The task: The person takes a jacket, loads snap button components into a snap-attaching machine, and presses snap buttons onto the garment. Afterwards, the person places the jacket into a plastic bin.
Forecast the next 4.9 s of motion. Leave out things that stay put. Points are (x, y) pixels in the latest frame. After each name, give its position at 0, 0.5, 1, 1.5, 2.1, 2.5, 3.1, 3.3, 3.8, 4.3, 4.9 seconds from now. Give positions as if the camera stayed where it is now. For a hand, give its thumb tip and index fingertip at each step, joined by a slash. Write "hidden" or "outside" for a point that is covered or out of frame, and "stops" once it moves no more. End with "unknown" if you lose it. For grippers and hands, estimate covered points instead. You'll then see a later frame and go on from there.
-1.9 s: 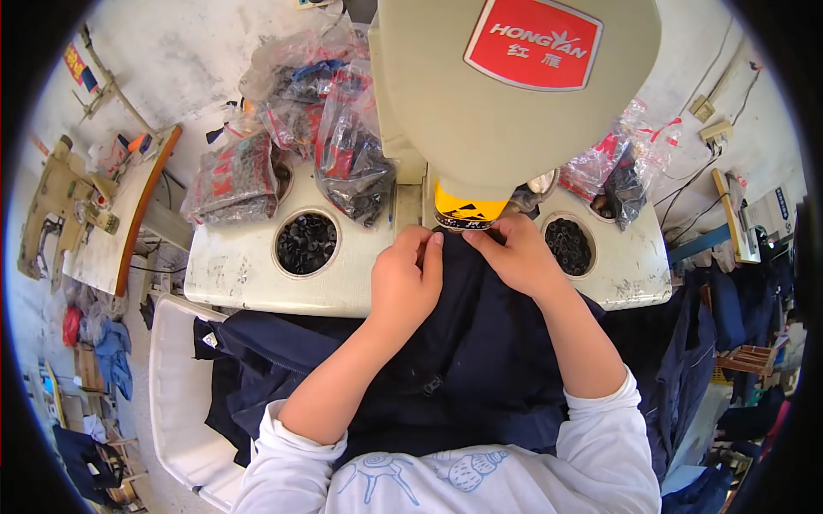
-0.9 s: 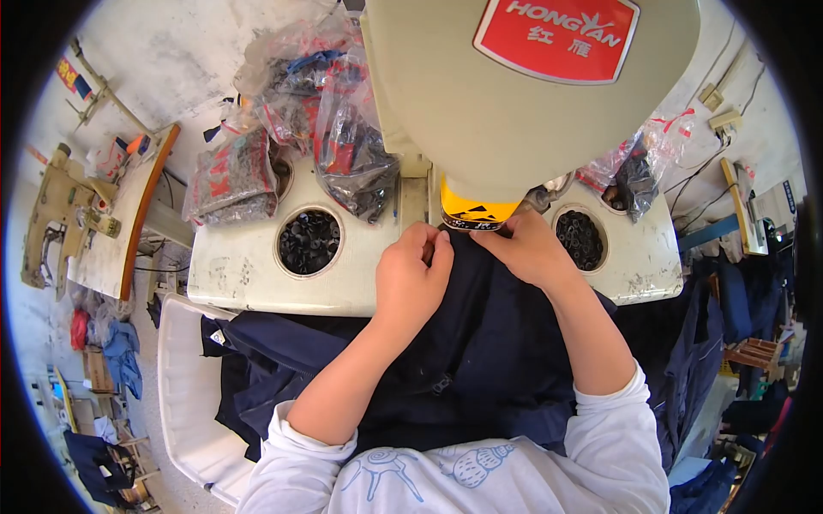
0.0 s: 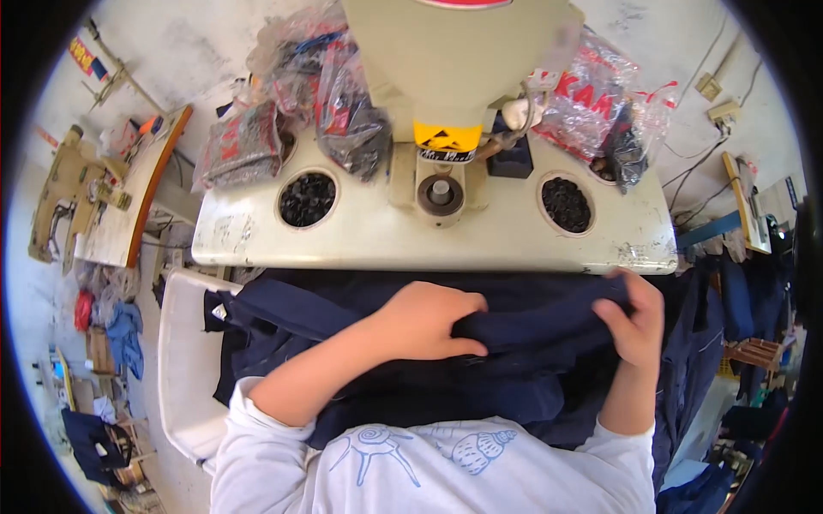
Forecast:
navy blue jacket: (476, 353) (468, 358) (419, 345) (423, 342) (409, 329) (412, 326) (445, 331) (455, 323) (464, 344) (432, 343) (381, 329)
left hand: (479, 349)/(475, 308) (329, 386)/(325, 368) (297, 390)/(300, 358) (279, 367)/(283, 343) (229, 376)/(238, 373) (249, 348)/(249, 343) (389, 373)/(385, 361) (403, 377)/(391, 362) (403, 385)/(382, 358) (411, 384)/(398, 381) (295, 395)/(292, 380)
right hand: (593, 307)/(601, 287) (718, 364)/(719, 354) (500, 419)/(477, 359) (523, 386)/(520, 354) (539, 405)/(531, 353) (532, 403)/(527, 355) (488, 411)/(460, 385) (478, 415)/(454, 393) (556, 410)/(576, 385) (568, 376)/(570, 355) (378, 348)/(367, 307)

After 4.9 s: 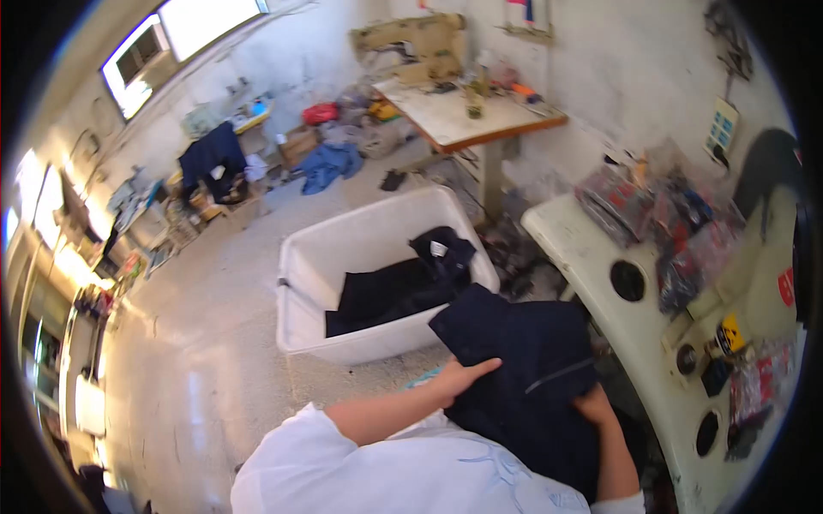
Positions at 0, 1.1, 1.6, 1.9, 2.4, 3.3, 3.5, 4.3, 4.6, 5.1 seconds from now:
navy blue jacket: (534, 392) (340, 171) (386, 284) stops
white plastic bin: (379, 276) (379, 276) (379, 276) (391, 273) (382, 283) (398, 315) stops
left hand: (497, 361)/(489, 351) (309, 14)/(306, 11) (461, 299)/(446, 285) (457, 316)/(445, 300) (460, 314)/(448, 296) unknown
right hand: (563, 398)/(577, 371) (352, 156)/(371, 141) (510, 345)/(512, 343) (542, 355)/(542, 354) (551, 315)/(545, 316) (442, 233)/(442, 240) (380, 242)/(385, 248) (313, 276)/(319, 279) (402, 261)/(405, 259) (356, 289)/(355, 284)

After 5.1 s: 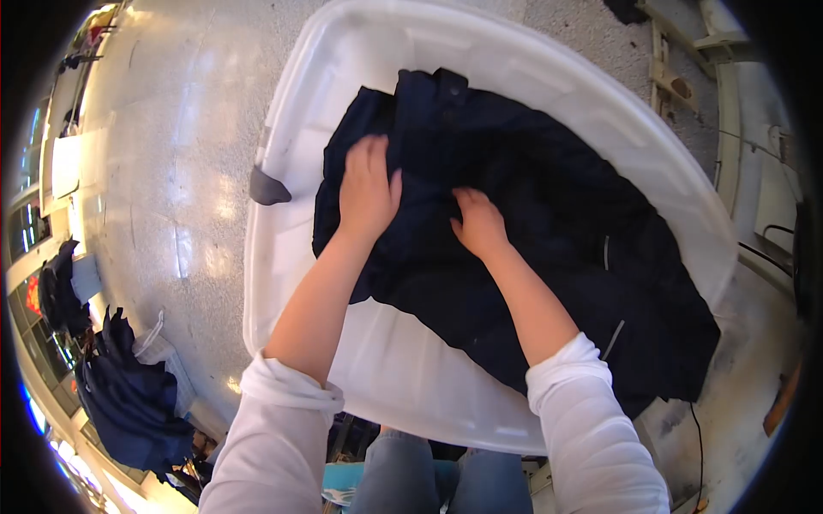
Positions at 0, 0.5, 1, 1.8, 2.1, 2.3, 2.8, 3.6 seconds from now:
navy blue jacket: (508, 238) (504, 242) (519, 317) (511, 340) (511, 336) (509, 334) (511, 322) (513, 326)
left hand: (397, 170)/(384, 145) (456, 159)/(434, 149) (479, 439)/(481, 405) (462, 462)/(469, 459) (464, 455)/(471, 451) (467, 451)/(471, 444) (479, 432)/(475, 425) (478, 437)/(477, 426)
right hand: (458, 217)/(463, 202) (456, 257)/(462, 250) (500, 458)/(496, 456) (481, 462)/(483, 464) (486, 452)/(487, 454) (482, 449)/(487, 450) (479, 444)/(488, 447) (484, 449)/(489, 446)

